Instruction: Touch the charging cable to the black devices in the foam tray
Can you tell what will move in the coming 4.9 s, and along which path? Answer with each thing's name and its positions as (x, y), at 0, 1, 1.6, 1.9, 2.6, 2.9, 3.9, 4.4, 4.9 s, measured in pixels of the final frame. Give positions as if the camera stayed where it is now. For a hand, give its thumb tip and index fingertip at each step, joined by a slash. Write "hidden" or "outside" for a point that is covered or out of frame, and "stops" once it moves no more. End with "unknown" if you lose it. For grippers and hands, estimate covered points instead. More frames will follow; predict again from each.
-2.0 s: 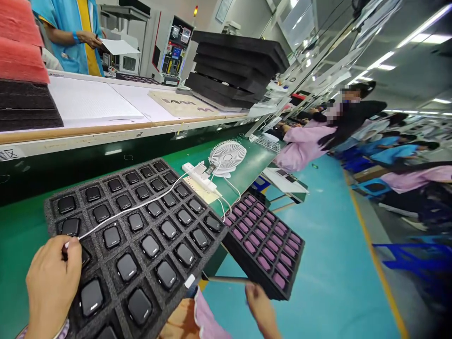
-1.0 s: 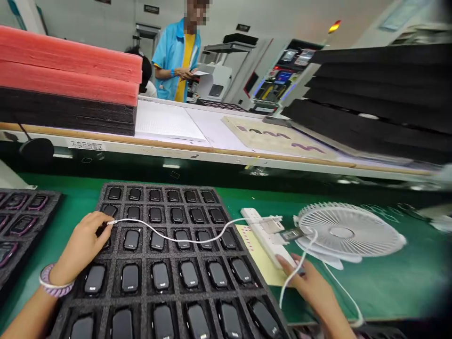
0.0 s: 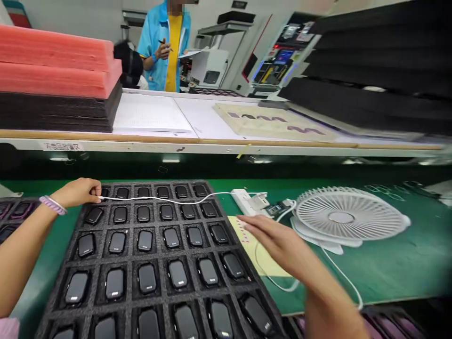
white charging cable: (173, 202) (158, 190) (160, 188) (161, 189) (157, 188) (158, 189) (155, 185) (138, 183) (137, 184)
second white charging cable: (272, 280) (225, 206) (195, 184) (212, 194) (228, 209) (228, 208) (229, 203) (212, 201) hidden
left hand: (100, 201)/(97, 198) (108, 183)/(108, 193) (102, 194)/(110, 190) (100, 185)/(109, 189) (111, 184)/(110, 193) (110, 184)/(110, 192) (124, 200)/(126, 192) (127, 188)/(123, 190) (129, 188)/(126, 192)
right hand: (252, 226)/(240, 219) (199, 187)/(197, 186) (196, 182)/(194, 190) (202, 179)/(198, 189) (200, 182)/(200, 189) (200, 182)/(197, 188) (184, 195)/(177, 190) (177, 189)/(178, 190) (176, 185)/(173, 189)

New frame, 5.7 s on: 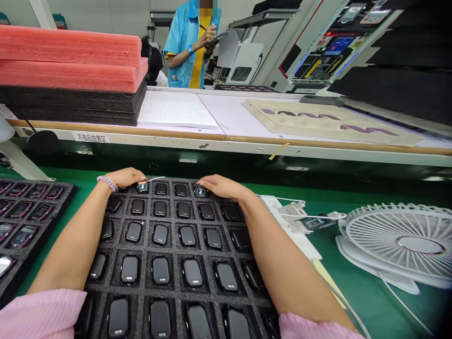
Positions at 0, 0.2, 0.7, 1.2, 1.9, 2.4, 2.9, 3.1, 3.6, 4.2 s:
white charging cable: (157, 178) (159, 178) (157, 179) (179, 185) (173, 177) (174, 180) (175, 179) (175, 180) (175, 179) (169, 174)
second white charging cable: hidden hidden hidden (250, 208) (250, 206) (247, 203) (247, 203) (248, 203) (237, 200) (233, 217)
left hand: (148, 180)/(142, 187) (148, 180)/(142, 187) (148, 181)/(141, 187) (160, 193)/(162, 192) (161, 177)/(160, 182) (163, 179)/(162, 185) (163, 179)/(162, 184) (162, 179)/(161, 186) (163, 180)/(162, 186) (141, 163)/(140, 164)
right hand: (197, 182)/(196, 190) (197, 182)/(196, 190) (196, 183)/(193, 189) (181, 194)/(177, 195) (183, 182)/(181, 185) (179, 183)/(177, 189) (180, 182)/(179, 189) (180, 182)/(179, 189) (186, 176)/(180, 176) (236, 218)/(231, 220)

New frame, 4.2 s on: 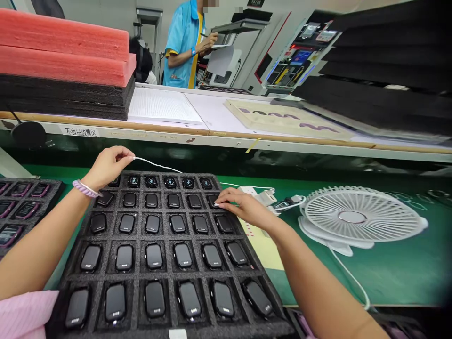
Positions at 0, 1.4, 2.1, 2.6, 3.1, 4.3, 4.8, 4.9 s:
white charging cable: (161, 167) (168, 199) (169, 194) (167, 201) (168, 201) (169, 195) (184, 203) (185, 203)
left hand: (134, 156)/(133, 158) (106, 203)/(105, 206) (112, 192)/(114, 192) (114, 192)/(110, 200) (115, 190)/(107, 199) (114, 192)/(110, 197) (132, 205)/(131, 205) (132, 205)/(134, 200)
right hand: (221, 205)/(218, 207) (217, 193)/(213, 198) (219, 209)/(216, 202) (213, 188)/(211, 195) (210, 193)/(210, 198) stops

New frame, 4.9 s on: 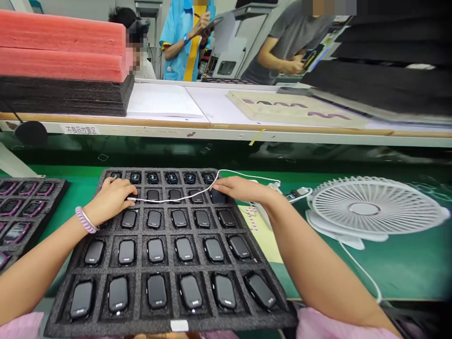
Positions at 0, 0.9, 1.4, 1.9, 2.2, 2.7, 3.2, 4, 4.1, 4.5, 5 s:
white charging cable: (185, 198) (187, 194) (188, 193) (186, 196) (185, 193) (202, 199) (200, 183) (201, 189) stops
second white charging cable: hidden hidden hidden hidden hidden hidden (316, 174) (258, 172) (259, 170) (259, 174) (264, 183)
black smartwatch body: (219, 196) (219, 198) (213, 195) (218, 197) (219, 198) (227, 193) (242, 181) (247, 185) (247, 184) (245, 184) (254, 180)
left hand: (133, 201)/(135, 197) (136, 184)/(138, 188) (134, 185)/(138, 190) (135, 187)/(140, 191) (135, 181)/(136, 182) (153, 200)/(157, 194) (158, 177)/(155, 179) (155, 180)/(157, 185) (155, 180)/(157, 186) (156, 182)/(154, 189) (157, 182)/(154, 188)
right hand: (211, 186)/(212, 193) (226, 196)/(223, 198) (211, 194)/(220, 198) (214, 199)/(213, 195) (213, 199)/(215, 195) (224, 193)/(221, 189) (253, 182)/(236, 174) (256, 183)/(240, 179) (258, 183)/(240, 178) (251, 182)/(235, 177) (247, 181)/(246, 176)

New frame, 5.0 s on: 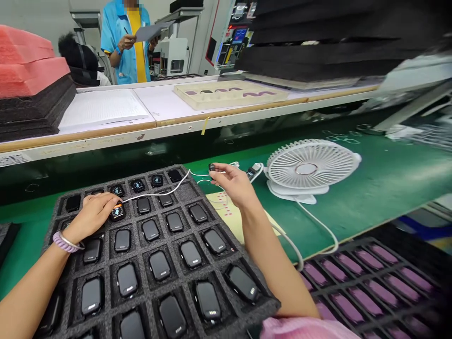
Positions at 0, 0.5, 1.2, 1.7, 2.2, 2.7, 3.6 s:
second white charging cable: (202, 181) (218, 177) (234, 181) (234, 181) (234, 181) (234, 181) (214, 183)
black smartwatch body: (214, 169) (203, 185) (205, 188) (211, 196) stops
right hand: (207, 173)/(206, 168) (202, 187)/(200, 189) (204, 193)/(201, 192) (216, 211)/(211, 214) (227, 228)/(231, 234) (242, 243)/(237, 240) (219, 200)/(218, 204)

